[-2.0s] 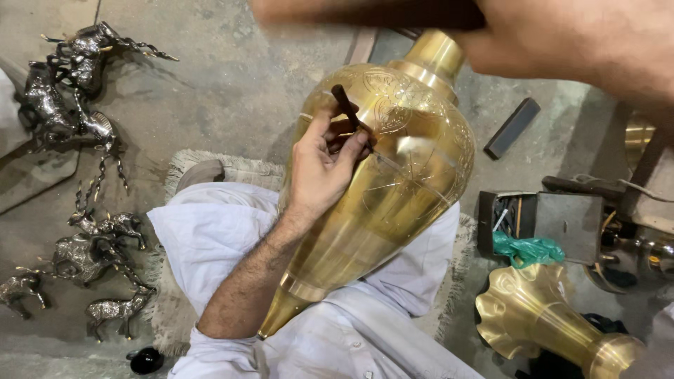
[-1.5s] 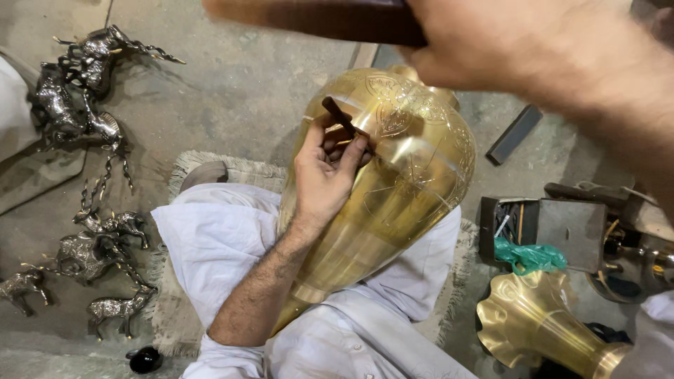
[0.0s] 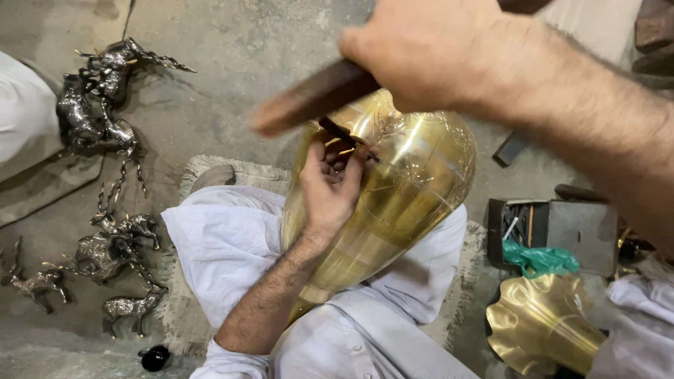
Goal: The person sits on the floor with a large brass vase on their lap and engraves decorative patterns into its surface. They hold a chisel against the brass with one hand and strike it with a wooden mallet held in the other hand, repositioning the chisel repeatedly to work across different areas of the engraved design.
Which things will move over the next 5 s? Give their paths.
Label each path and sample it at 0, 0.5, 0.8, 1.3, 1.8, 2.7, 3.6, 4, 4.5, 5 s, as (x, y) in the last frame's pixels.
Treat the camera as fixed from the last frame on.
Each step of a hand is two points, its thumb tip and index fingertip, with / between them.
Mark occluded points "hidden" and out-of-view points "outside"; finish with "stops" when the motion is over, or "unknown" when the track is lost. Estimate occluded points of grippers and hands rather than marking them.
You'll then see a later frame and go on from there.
dark metal chisel: (347, 138) (349, 139) (351, 140) (356, 143) (359, 147) (367, 156) (333, 129) (408, 138) (405, 169) (406, 166)
wooden mallet stick: (369, 72) (359, 68) (339, 42) (335, 48) (359, 81) (361, 85) (476, 71) (473, 200) (495, 225) (489, 215)
left hand: (357, 152)/(347, 138) (361, 153)/(350, 141) (363, 155)/(352, 141) (369, 157)/(357, 142) (372, 161)/(358, 143) (378, 169)/(366, 156) (351, 143)/(340, 121) (389, 156)/(419, 132) (382, 171)/(414, 167) (381, 167)/(410, 162)
right hand: (390, 68)/(369, 55) (388, 69)/(375, 51) (379, 81)/(371, 53) (398, 80)/(380, 56) (409, 83)/(397, 60) (415, 89)/(407, 79) (479, 127)/(491, 92) (454, 229)/(473, 221) (470, 219)/(488, 211) (470, 217)/(488, 202)

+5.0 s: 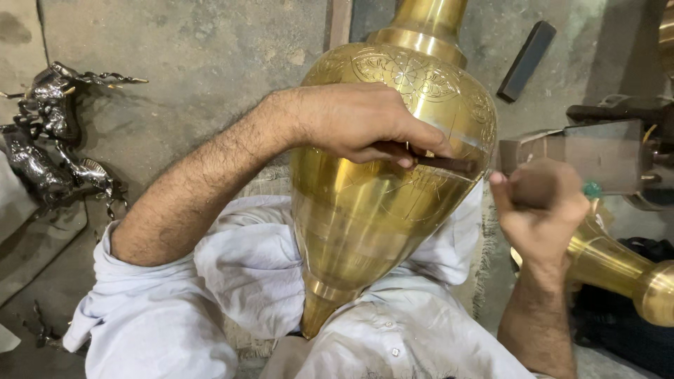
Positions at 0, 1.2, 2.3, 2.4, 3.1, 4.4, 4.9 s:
dark metal chisel: (440, 163) (415, 138) (386, 120) (387, 121) (386, 125) (373, 127) (377, 130)
wooden mallet stick: (535, 186) (525, 116) (503, 66) (490, 57) (525, 46) outside outside
left hand: (409, 171)/(444, 157) (396, 159)/(423, 121) (380, 153)/(384, 111) (380, 154)/(384, 112) (376, 157)/(382, 114) (370, 158)/(372, 116) (373, 160)/(377, 124)
right hand: (510, 189)/(532, 173) (533, 145)/(564, 135) (517, 108)/(543, 68) (514, 96)/(539, 51) (534, 96)/(559, 64) (529, 79)/(554, 53) (532, 92)/(545, 64)

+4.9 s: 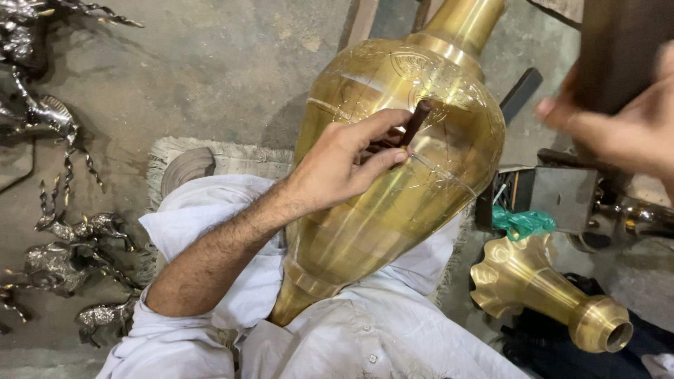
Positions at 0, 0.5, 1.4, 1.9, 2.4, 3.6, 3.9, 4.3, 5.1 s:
dark metal chisel: (413, 128) (412, 132) (402, 142) (397, 146) (390, 152) (364, 188) (338, 184) (443, 182) (451, 212)
wooden mallet stick: (621, 51) (579, 80) (600, 60) (586, 62) (542, 79) (437, 169) (472, 166) (532, 206) (574, 248)
left hand: (403, 157)/(413, 122) (404, 162)/(412, 123) (397, 170)/(398, 134) (397, 175)/(392, 142) (392, 178)/(385, 146) (375, 197)/(363, 185) (359, 193)/(342, 179) (424, 203)/(452, 171) (434, 220)/(468, 211)
right hand: (554, 123)/(569, 101) (556, 128)/(568, 96) (545, 129)/(558, 98) (548, 124)/(562, 89) (571, 130)/(562, 96) (503, 142)/(500, 120) (539, 152)/(552, 145) (474, 233)/(495, 215) (500, 231)/(525, 225)

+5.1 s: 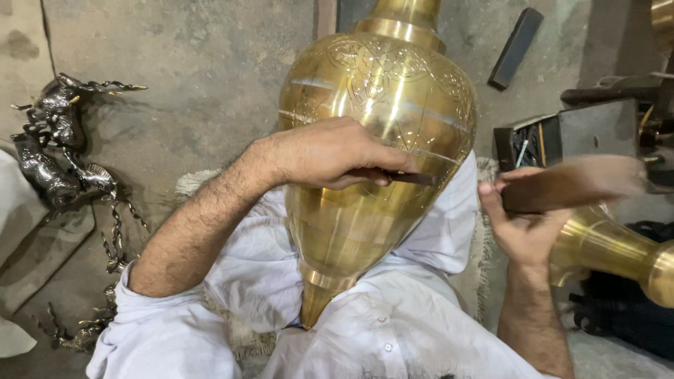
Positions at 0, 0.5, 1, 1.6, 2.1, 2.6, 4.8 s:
dark metal chisel: (402, 177) (319, 132) (299, 195) (378, 208) (343, 198) (304, 166) (365, 52)
wooden mallet stick: (563, 185) (541, 190) (483, 203) (491, 207) (484, 202) (479, 196) hidden
left hand: (387, 188)/(419, 172) (317, 152)/(325, 131) (315, 206)/(298, 187) (391, 217)/(377, 198) (358, 207)/(344, 189) (321, 177)/(305, 156) (378, 66)/(360, 35)
right hand: (482, 185)/(506, 173) (481, 193)/(496, 184) (455, 200)/(460, 200) (467, 207)/(469, 208) (460, 203)/(461, 204) (453, 192)/(455, 193) unknown

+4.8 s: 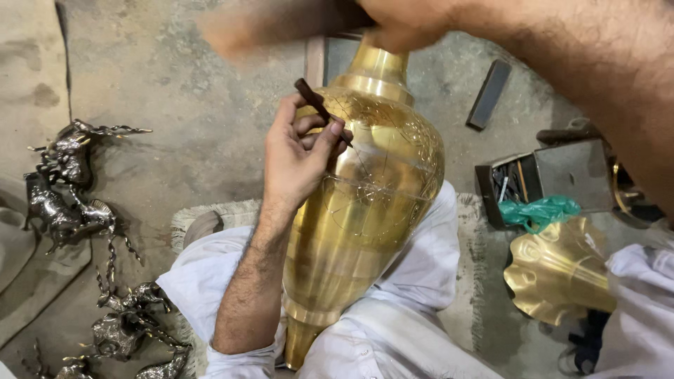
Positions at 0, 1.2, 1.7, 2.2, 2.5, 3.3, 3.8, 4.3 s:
dark metal chisel: (324, 113) (333, 102) (334, 105) (336, 108) (336, 111) (337, 113) (340, 117) (341, 121)
wooden mallet stick: hidden (357, 34) (354, 18) outside (367, 38) (397, 2) (380, 13) (383, 46)
left hand: (335, 124)/(320, 98) (341, 120)/(329, 85) (342, 121)/(331, 85) (342, 127)/(333, 88) (343, 128)/(333, 90) (344, 133)/(333, 90) (347, 136)/(337, 96) (349, 138)/(340, 99)

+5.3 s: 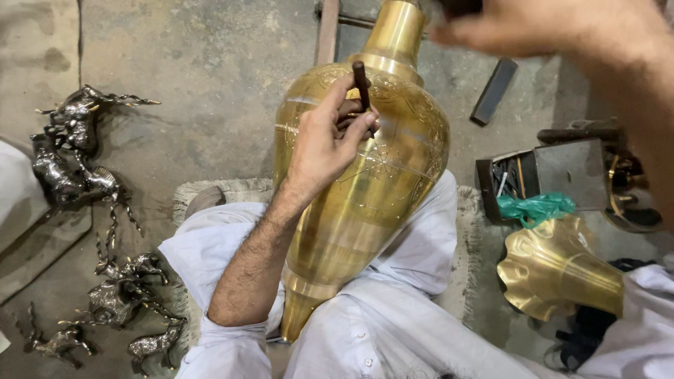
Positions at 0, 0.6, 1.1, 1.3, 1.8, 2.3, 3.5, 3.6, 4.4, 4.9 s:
dark metal chisel: (364, 97) (369, 105) (368, 104) (368, 103) (368, 102) (370, 108) (366, 117) (369, 121) (379, 72) (383, 66)
wooden mallet stick: (460, 6) (426, 31) (473, 23) (491, 20) (441, 41) (436, 32) (447, 65) (448, 68) (515, 173) (469, 119)
left hand: (369, 114)/(363, 83) (372, 122)/(363, 84) (372, 123)/(363, 81) (373, 122)/(363, 81) (372, 122)/(364, 82) (374, 125)/(364, 84) (372, 137)/(362, 101) (369, 137)/(360, 107) (385, 86)/(375, 57) (392, 84)/(385, 55)
right hand: (440, 51)/(424, 22) (461, 43)/(451, 24) unknown

